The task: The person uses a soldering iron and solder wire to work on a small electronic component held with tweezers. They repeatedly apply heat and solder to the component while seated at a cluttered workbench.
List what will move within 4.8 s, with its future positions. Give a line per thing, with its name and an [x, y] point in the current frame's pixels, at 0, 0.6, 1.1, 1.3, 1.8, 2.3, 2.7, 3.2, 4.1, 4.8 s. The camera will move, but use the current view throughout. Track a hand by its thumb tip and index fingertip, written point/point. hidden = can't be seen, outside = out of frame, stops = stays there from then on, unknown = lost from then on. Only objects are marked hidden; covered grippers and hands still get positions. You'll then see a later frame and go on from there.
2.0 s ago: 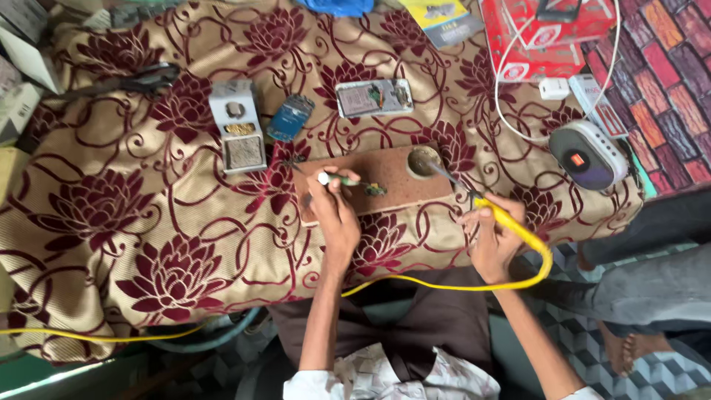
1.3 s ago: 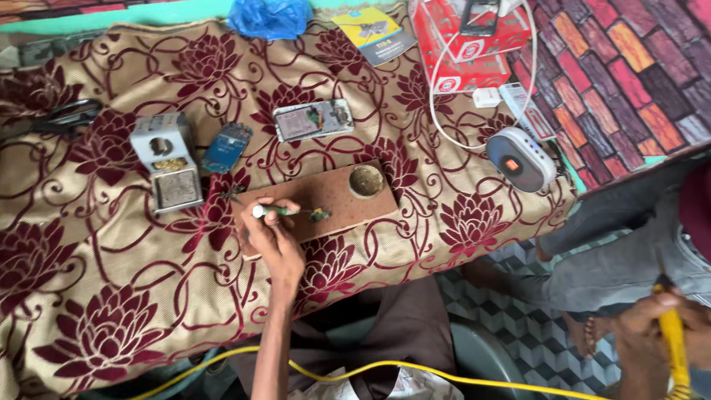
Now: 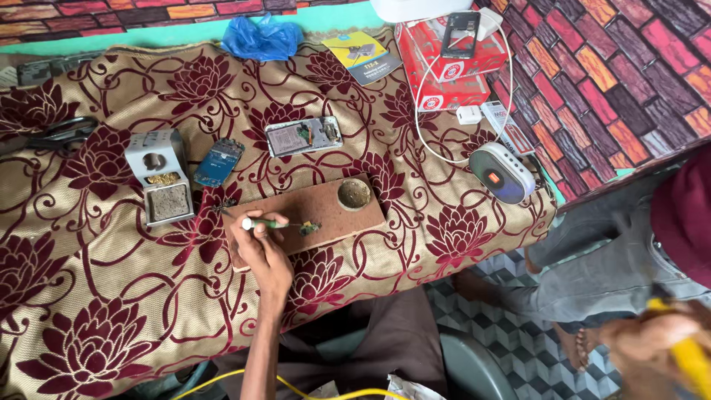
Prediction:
yellow soldering iron: [664, 316] [480, 295] [496, 276] [503, 268] [517, 251] [414, 195] [399, 194] [407, 205] [385, 225] [633, 309]
right hand: [602, 311]/[611, 311] [486, 295]/[487, 284] [689, 318]/[681, 307] [679, 307]/[672, 300] [535, 242]/[524, 243] [425, 186]/[419, 194] [404, 185]/[401, 195] [422, 197]/[412, 198] [395, 218]/[385, 224] [599, 303]/[651, 334]

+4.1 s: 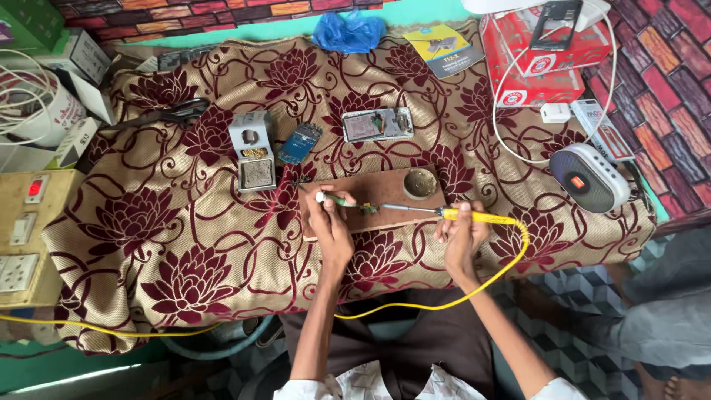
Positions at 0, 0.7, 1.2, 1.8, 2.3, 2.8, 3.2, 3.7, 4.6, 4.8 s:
yellow soldering iron: [453, 214] outside outside outside [510, 236] [462, 218] [450, 212] [444, 214] stops
left hand: [325, 197]/[332, 188] [331, 197]/[334, 188] [328, 200]/[334, 190] [332, 197]/[337, 188] [327, 200]/[333, 189] [324, 200]/[331, 190] [327, 201]/[330, 189] [331, 202]/[333, 191] [317, 209]/[324, 201] [322, 206]/[330, 201]
right hand: [464, 209]/[453, 214] [701, 327]/outside outside [683, 259]/[672, 250] [529, 233]/[516, 232] [477, 212]/[465, 220] [467, 202]/[453, 210] [458, 203]/[447, 211] [462, 206]/[452, 213] [463, 208]/[452, 215]

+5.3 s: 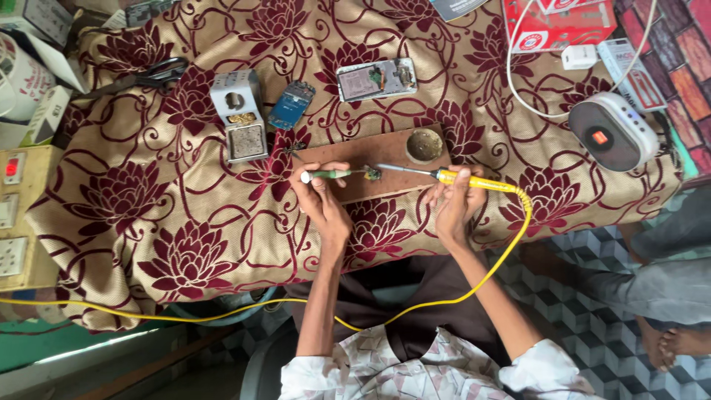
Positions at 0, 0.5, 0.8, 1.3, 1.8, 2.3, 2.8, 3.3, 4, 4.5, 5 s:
yellow soldering iron: [449, 177] [444, 183] [446, 184] [454, 182] [454, 181] [453, 185] [447, 186] [440, 190] [422, 188] [423, 185] [414, 173]
left hand: [315, 172]/[325, 163] [324, 165]/[333, 160] [316, 167]/[323, 160] [313, 169]/[320, 161] [318, 168]/[324, 158] [319, 169]/[325, 158] [313, 169]/[319, 157] stops
right hand: [467, 170]/[453, 172] [458, 172]/[449, 181] [466, 173]/[453, 178] [479, 173]/[464, 178] [477, 176]/[462, 177] [478, 177]/[460, 181] [469, 181]/[455, 181] [459, 184]/[453, 183] [435, 176]/[431, 180] [435, 172]/[431, 180] [425, 154]/[425, 170]

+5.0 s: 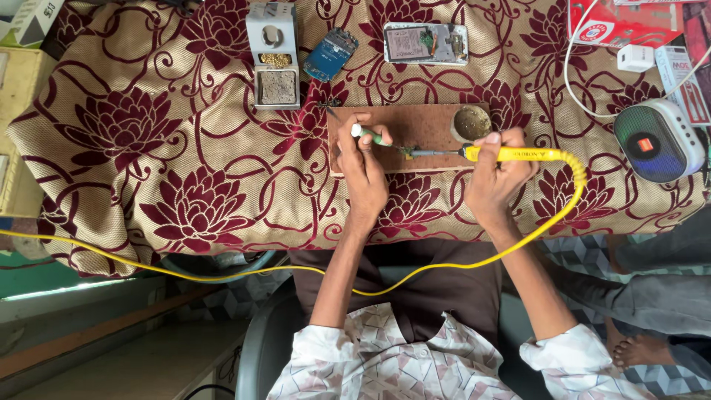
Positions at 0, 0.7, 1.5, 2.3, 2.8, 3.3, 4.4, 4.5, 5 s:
yellow soldering iron: [473, 153] [467, 128] [549, 156] [540, 156] [548, 156] [502, 167] [507, 138] [508, 139] [496, 146]
green screwdriver with white cap: [374, 137] [373, 140] [372, 139] [381, 138] [378, 135] [378, 140] [371, 117] [373, 117] [364, 123]
left hand: [362, 134]/[368, 117] [364, 134]/[368, 120] [362, 134]/[368, 127] [370, 134]/[374, 127] [370, 136]/[375, 127] [370, 138]/[375, 129] [360, 115]/[365, 109] [360, 119]/[365, 114] [352, 122]/[358, 114]
right hand: [492, 134]/[486, 152] [457, 118]/[471, 133] [571, 162]/[561, 151] [553, 156]/[546, 151] [542, 159]/[550, 151] [528, 159]/[507, 162] [525, 141]/[510, 136] [523, 140]/[508, 134] [511, 147]/[497, 140]

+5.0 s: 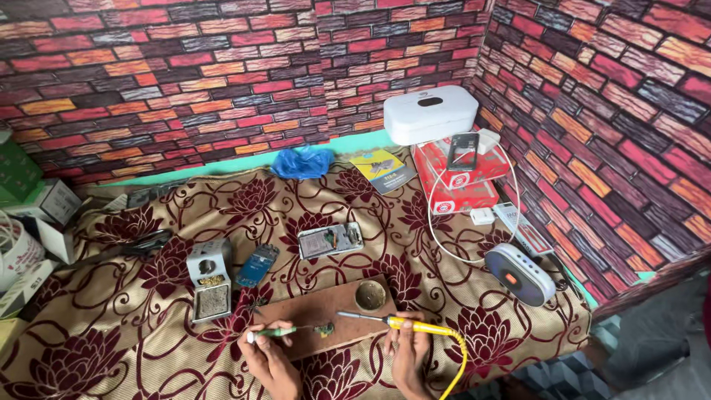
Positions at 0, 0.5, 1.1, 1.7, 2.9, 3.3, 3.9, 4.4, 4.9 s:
green screwdriver with white cap: [272, 332] [272, 330] [273, 329] [270, 330] [289, 327] [278, 334] [280, 327] stops
left hand: [260, 334]/[267, 325] [259, 333]/[265, 325] [257, 332]/[265, 325] [255, 331]/[263, 322] [274, 334]/[282, 328] [267, 337]/[274, 330] [270, 329]/[275, 323] stops

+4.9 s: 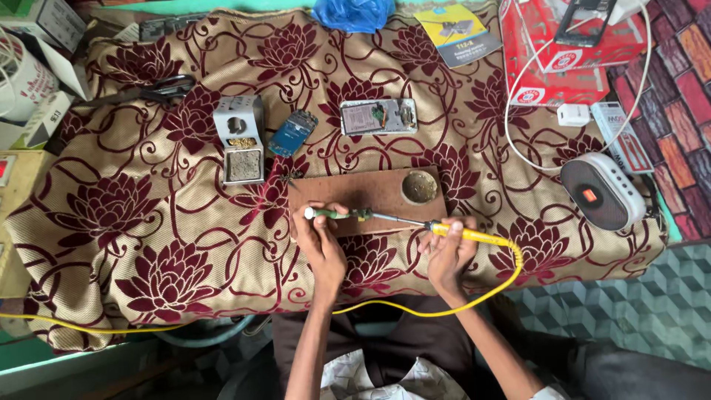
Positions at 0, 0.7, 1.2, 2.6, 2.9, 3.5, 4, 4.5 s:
green screwdriver with white cap: [328, 213] [313, 219] [323, 217] [324, 215] [323, 208] [324, 220] [322, 218] [318, 216]
left hand: [319, 215]/[325, 208] [300, 223]/[307, 214] [312, 217]/[317, 212] [314, 216]/[320, 210] [313, 215]/[314, 205] [313, 221]/[320, 213] [312, 216]/[320, 212] [303, 216]/[307, 205]
right hand: [456, 225]/[447, 226] [463, 226]/[449, 224] [460, 227]/[447, 225] [458, 223]/[446, 224] [459, 219]/[447, 218] [446, 225]/[439, 234] [443, 221]/[437, 233] [445, 213]/[441, 220]

